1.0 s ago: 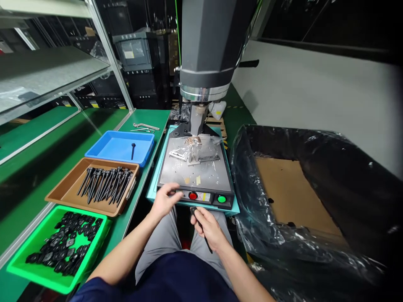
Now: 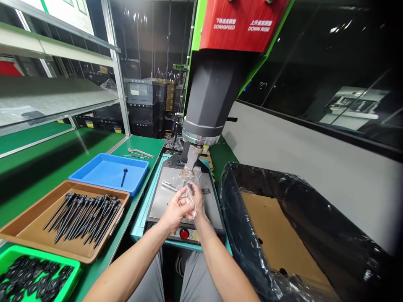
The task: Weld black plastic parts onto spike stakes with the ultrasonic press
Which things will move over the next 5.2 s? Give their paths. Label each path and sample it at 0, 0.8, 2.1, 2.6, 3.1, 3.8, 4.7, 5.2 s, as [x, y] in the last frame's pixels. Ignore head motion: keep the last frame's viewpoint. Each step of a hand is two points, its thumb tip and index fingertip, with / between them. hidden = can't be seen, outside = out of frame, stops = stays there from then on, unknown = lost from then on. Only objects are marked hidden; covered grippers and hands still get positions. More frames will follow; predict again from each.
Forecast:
black spike stake: [174, 221] [189, 177] stops
clear plastic film: [188, 183] [186, 184] [193, 188] [195, 191] [195, 188] [194, 185] stops
left hand: [196, 204]/[188, 187] [191, 198]/[183, 186] [180, 168]/[177, 170] [181, 169]/[178, 171] [181, 169]/[178, 171] [183, 167]/[179, 170] [153, 217]/[148, 209] [154, 225]/[147, 218]

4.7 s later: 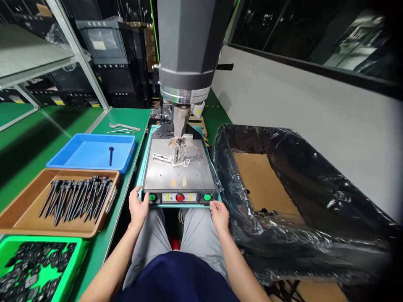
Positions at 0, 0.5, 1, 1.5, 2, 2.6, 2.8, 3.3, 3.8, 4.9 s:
black spike stake: [178, 148] [178, 148] [178, 148] [178, 148] [178, 148] [178, 148] [176, 146] [176, 146] [163, 178] [151, 213]
small black plastic cap: [179, 141] [179, 141] [179, 141] [179, 141] [179, 141] [179, 141] [177, 142] [176, 139] [157, 171] [143, 200]
clear plastic film: [183, 153] [183, 153] [183, 153] [183, 153] [182, 156] [188, 158] [190, 157] [189, 154] [181, 152] [181, 152]
left hand: [147, 190]/[141, 184] [150, 197]/[144, 191] [149, 195]/[143, 191] [172, 173]/[166, 166] [183, 171]/[180, 169] [173, 159]/[179, 156] [178, 146]/[179, 141] [181, 143]/[180, 142] [161, 175]/[159, 169] [144, 210]/[147, 203]

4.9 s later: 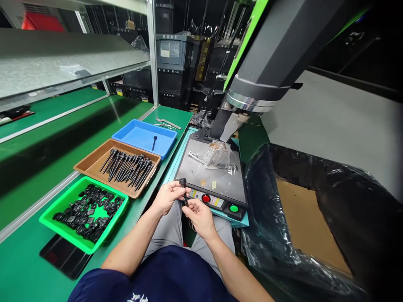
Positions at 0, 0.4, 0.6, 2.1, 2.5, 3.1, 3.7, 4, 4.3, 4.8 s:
black spike stake: [185, 196] [171, 193] [127, 169] hidden hidden hidden hidden hidden hidden hidden
small black plastic cap: [183, 182] [167, 179] hidden hidden hidden hidden hidden hidden hidden hidden
black spike stake: hidden hidden hidden hidden hidden hidden [213, 220] [216, 220] [217, 218] [221, 224]
small black plastic cap: hidden hidden hidden hidden [89, 210] [193, 208] [210, 213] [215, 214] [216, 213] [222, 210]
left hand: [186, 189]/[186, 186] [173, 190]/[173, 189] [133, 164]/[132, 166] [93, 219]/[92, 218] [95, 211]/[92, 209] [199, 213]/[198, 205] [215, 219]/[215, 211] [218, 217]/[217, 209] [222, 216]/[219, 208] [224, 213]/[225, 210]
right hand: [183, 207]/[184, 206] [173, 206]/[178, 202] [177, 208]/[179, 204] unknown

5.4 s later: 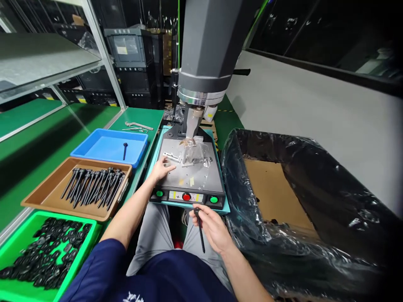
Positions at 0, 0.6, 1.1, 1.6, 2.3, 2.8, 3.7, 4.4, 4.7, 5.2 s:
black spike stake: [201, 231] [183, 172] [189, 153] [188, 150] stops
small black plastic cap: [197, 211] [193, 167] [191, 143] stops
left hand: [175, 168]/[169, 160] [183, 160]/[180, 163] [180, 159]/[178, 163] [177, 157]/[176, 161] [172, 153]/[173, 154] [174, 157]/[172, 160] [176, 161]/[172, 165] [159, 183]/[152, 175] [160, 190]/[154, 179] [159, 191]/[153, 178]
right hand: [199, 211]/[194, 206] [179, 165]/[177, 163] [190, 143]/[190, 139] [188, 142]/[187, 141] [196, 139]/[196, 135] [200, 154]/[198, 154] [212, 169]/[214, 167] [219, 194]/[226, 188] [215, 198]/[224, 190] [215, 199]/[224, 190]

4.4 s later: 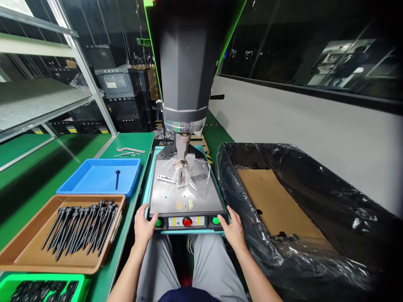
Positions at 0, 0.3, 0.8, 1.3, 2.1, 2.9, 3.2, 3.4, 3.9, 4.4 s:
black spike stake: [182, 169] [182, 169] [182, 169] [182, 169] [182, 169] [184, 169] [188, 197] [185, 221] [177, 227] [167, 240]
small black plastic cap: [183, 163] [183, 163] [183, 163] [183, 163] [183, 163] [185, 162] [190, 190] [185, 215] [176, 223] [159, 221]
left hand: [156, 211]/[148, 202] [158, 219]/[150, 206] [158, 219]/[150, 205] [167, 197]/[160, 188] [176, 183]/[183, 187] [171, 170]/[179, 175] [170, 172]/[178, 177] [168, 185]/[170, 188] [178, 234]/[175, 223] [155, 227]/[159, 219]
right hand: [220, 214]/[226, 205] [218, 219]/[225, 208] [217, 220]/[225, 208] [218, 220]/[225, 208] [171, 207]/[168, 206] [182, 163]/[183, 160] [184, 191]/[188, 189] [180, 221]/[183, 216] [174, 234]/[175, 227] [165, 257]/[165, 256]

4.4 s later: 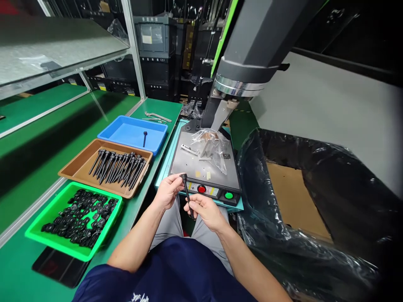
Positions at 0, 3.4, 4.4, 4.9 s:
black spike stake: hidden hidden [216, 204] [216, 215]
small black plastic cap: hidden [194, 183] [214, 199] [212, 192]
left hand: [183, 178]/[184, 175] [196, 189]/[198, 181] [212, 202]/[214, 196] [211, 197]/[215, 191]

